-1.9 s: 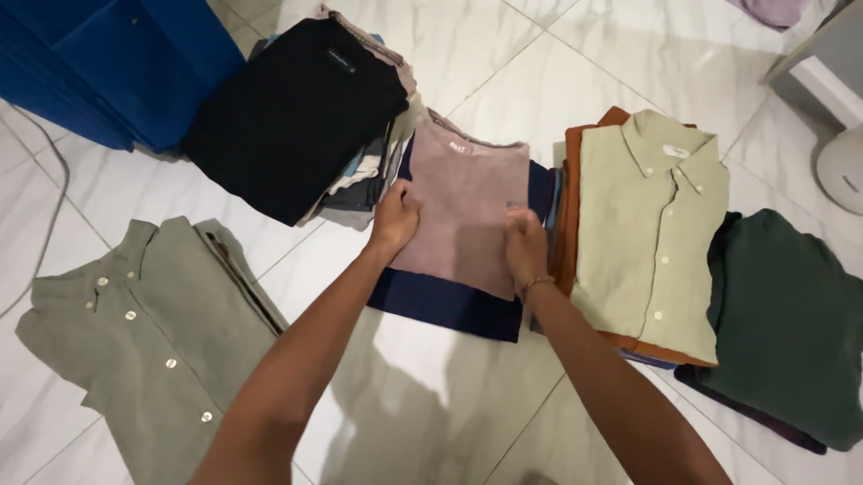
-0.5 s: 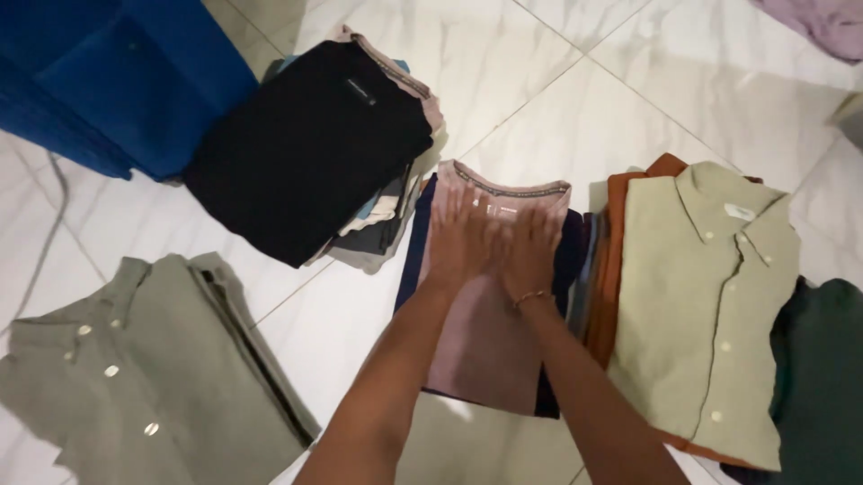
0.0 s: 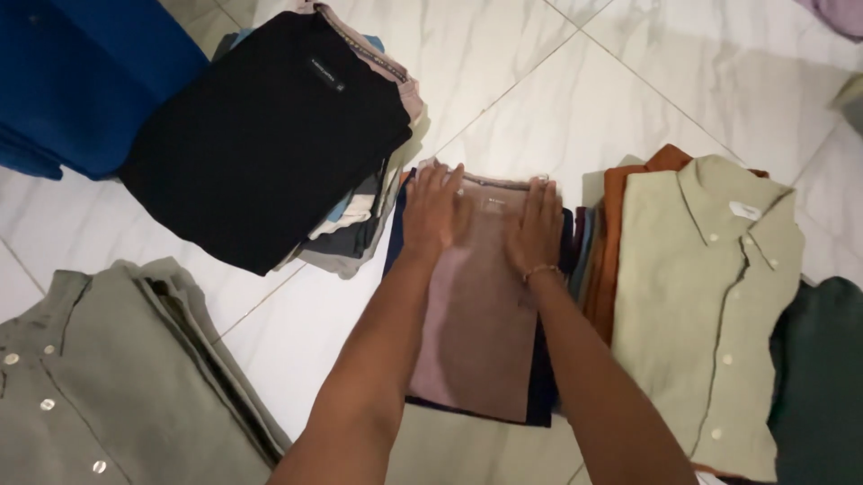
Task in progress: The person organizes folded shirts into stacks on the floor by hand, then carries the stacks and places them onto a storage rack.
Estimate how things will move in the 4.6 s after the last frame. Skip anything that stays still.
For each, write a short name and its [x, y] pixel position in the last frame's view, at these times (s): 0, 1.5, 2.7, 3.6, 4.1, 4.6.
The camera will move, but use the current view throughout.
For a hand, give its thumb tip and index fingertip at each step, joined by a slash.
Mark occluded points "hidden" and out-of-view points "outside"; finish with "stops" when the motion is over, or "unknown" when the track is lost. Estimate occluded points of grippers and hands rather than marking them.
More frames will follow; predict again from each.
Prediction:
black folded T-shirt: [267, 139] [317, 198] [489, 297] [500, 300] [500, 300] [496, 309]
left hand: [469, 200]/[459, 165] [297, 340]/[344, 324] [417, 285]/[402, 260] [489, 274]/[467, 230] [434, 290]/[411, 260] [407, 294]/[406, 292]
right hand: [504, 201]/[540, 174] [344, 216]/[322, 203] [553, 328]/[553, 305] [495, 303]/[534, 264] [463, 419]/[472, 347] [447, 433]/[429, 390]

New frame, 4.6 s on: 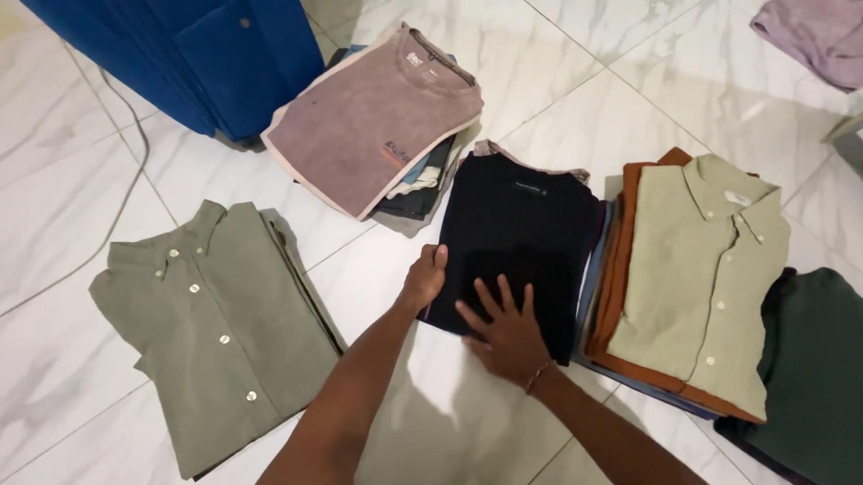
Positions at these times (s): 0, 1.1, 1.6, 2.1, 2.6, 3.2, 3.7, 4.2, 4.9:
black folded T-shirt: [512, 249] [518, 322] [518, 322] [518, 322] [518, 322] [518, 322] [518, 322] hidden hidden
mauve T-shirt with chest logo: [374, 121] [467, 155] [545, 200] [564, 171] [517, 237] [516, 231] [518, 243] [517, 227] [517, 227]
pale pink folded T-shirt: [299, 182] [299, 182] [299, 182] [299, 182] [299, 182] [299, 182] [299, 182] [299, 182] [371, 115]
left hand: [441, 245]/[438, 251] [490, 192]/[495, 166] [482, 157]/[519, 155] [510, 161]/[515, 106] [474, 230]/[481, 218] [465, 239]/[459, 243] [453, 260]/[439, 238] [493, 273]/[489, 242] [326, 171]/[326, 186]
right hand: [467, 339]/[457, 302] [543, 164]/[478, 172] [601, 184]/[570, 180] [613, 183]/[594, 169] [562, 247]/[560, 230] [550, 267]/[552, 264] [552, 281]/[573, 261] [516, 267]/[549, 252] [444, 227]/[445, 216]

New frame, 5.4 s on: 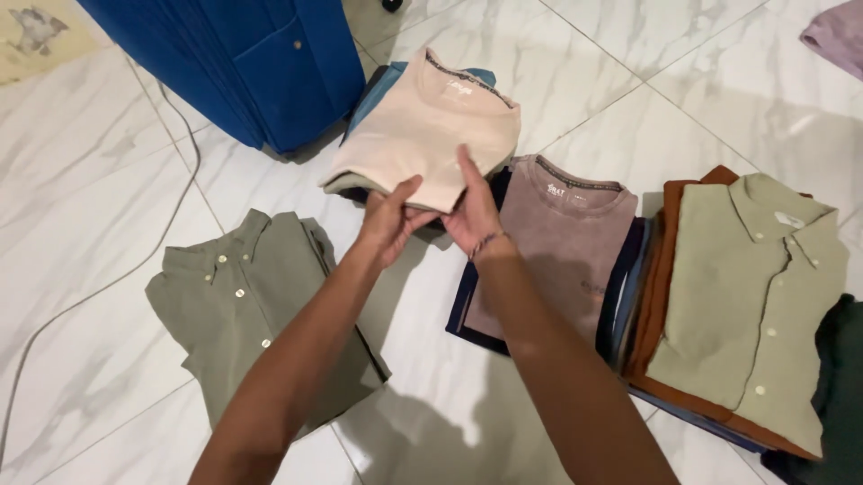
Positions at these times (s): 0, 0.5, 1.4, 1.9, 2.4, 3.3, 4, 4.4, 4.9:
pale pink folded T-shirt: [429, 135] [433, 159] [548, 255] [655, 229] [617, 267] [678, 367] stops
sage green folded T-shirt: [348, 183] [348, 183] [348, 183] [348, 183] [348, 183] [348, 183] [348, 183] [440, 155] [504, 118]
left hand: [415, 176]/[424, 174] [399, 229]/[397, 239] [466, 167]/[509, 169] [515, 164]/[552, 166] [514, 228]/[512, 218] [555, 266]/[555, 228] [403, 246]/[396, 251] [399, 214]/[398, 221] [485, 102]/[498, 102]
right hand: [465, 151]/[435, 157] [448, 218]/[449, 237] [576, 218]/[524, 237] [642, 210]/[642, 204] [627, 271]/[634, 266] [563, 265]/[589, 236] [574, 266]/[588, 252] [578, 276]/[579, 256] [538, 225]/[504, 229]

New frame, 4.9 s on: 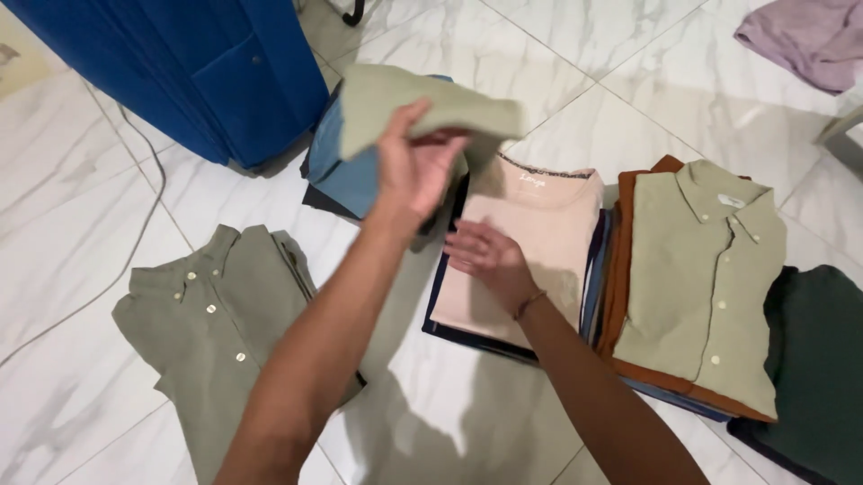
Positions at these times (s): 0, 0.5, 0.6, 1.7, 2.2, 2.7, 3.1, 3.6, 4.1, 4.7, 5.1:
sage green folded T-shirt: [425, 115] [561, 151] [564, 155] [531, 234] [521, 256] [522, 254] [520, 252] stops
left hand: [420, 103]/[435, 103] [536, 183]/[551, 166] [529, 207]/[542, 195] [477, 235]/[462, 223] [482, 241]/[459, 251] [483, 248]/[464, 235] [473, 246]/[450, 240] [513, 258]/[507, 224] [519, 242]/[510, 210] [469, 228]/[452, 206] [446, 267]/[436, 255]
right hand: [489, 220]/[458, 225] [636, 99]/[592, 99] [621, 125]/[587, 126] [581, 224]/[582, 216] [568, 226]/[569, 229] [571, 248]/[584, 246] [560, 256]/[590, 242] [520, 256]/[536, 231] [535, 239]/[560, 222] [553, 246]/[590, 239] [521, 231]/[528, 211]

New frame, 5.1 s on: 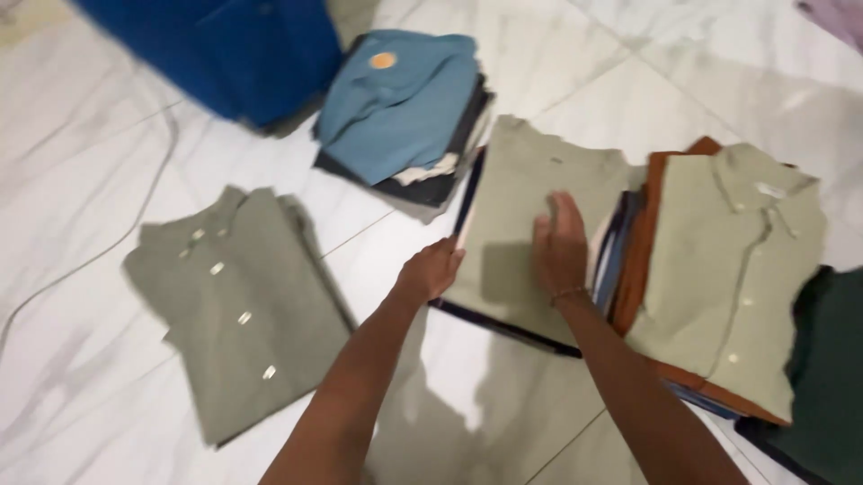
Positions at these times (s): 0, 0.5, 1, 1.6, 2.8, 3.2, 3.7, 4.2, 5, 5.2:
stack of olive button-up shirts: [240, 313] [240, 313] [227, 312] [212, 309] [538, 212] [556, 185] [541, 216] [415, 165] [306, 302] [306, 302]
left hand: [459, 251]/[450, 238] [262, 278]/[252, 264] [194, 310]/[181, 339] [165, 299]/[185, 294] [476, 169]/[490, 179] [491, 133]/[510, 150] [491, 203]/[484, 207] [346, 188]/[338, 160] [290, 263]/[236, 248] [389, 239]/[365, 211]
right hand: [542, 219]/[551, 198] [319, 275]/[343, 245] [256, 284]/[293, 276] [266, 298]/[271, 285] [596, 207]/[584, 211] [621, 182]/[603, 181] [589, 216]/[587, 213] [481, 160]/[482, 145] [389, 268]/[401, 239] [459, 238]/[468, 209]

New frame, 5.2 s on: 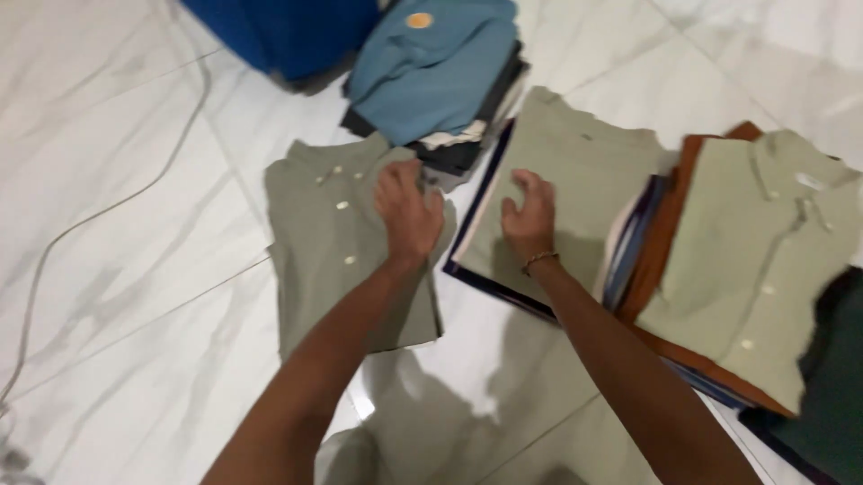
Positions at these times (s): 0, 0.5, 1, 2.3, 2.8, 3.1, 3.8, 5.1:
sage green folded T-shirt: [560, 199] [560, 199] [560, 219] [426, 113] [352, 227] [344, 235] [351, 248] [344, 230]
navy folded shirt: [483, 189] [483, 189] [506, 162] [570, 42] [258, 207] [249, 210] [279, 326] [254, 202]
left hand: [436, 194]/[415, 162] [506, 197]/[465, 204] [505, 193]/[501, 211] [289, 68]/[354, 66] [267, 242]/[311, 239] [250, 237]/[319, 254] [241, 189]/[292, 189] [293, 225]/[278, 235]
right hand: [505, 200]/[517, 170] [602, 222]/[613, 238] [614, 229]/[590, 232] [522, 108]/[483, 103] [412, 218]/[400, 223] [405, 209]/[388, 217] [413, 172]/[400, 174] [401, 218]/[437, 204]

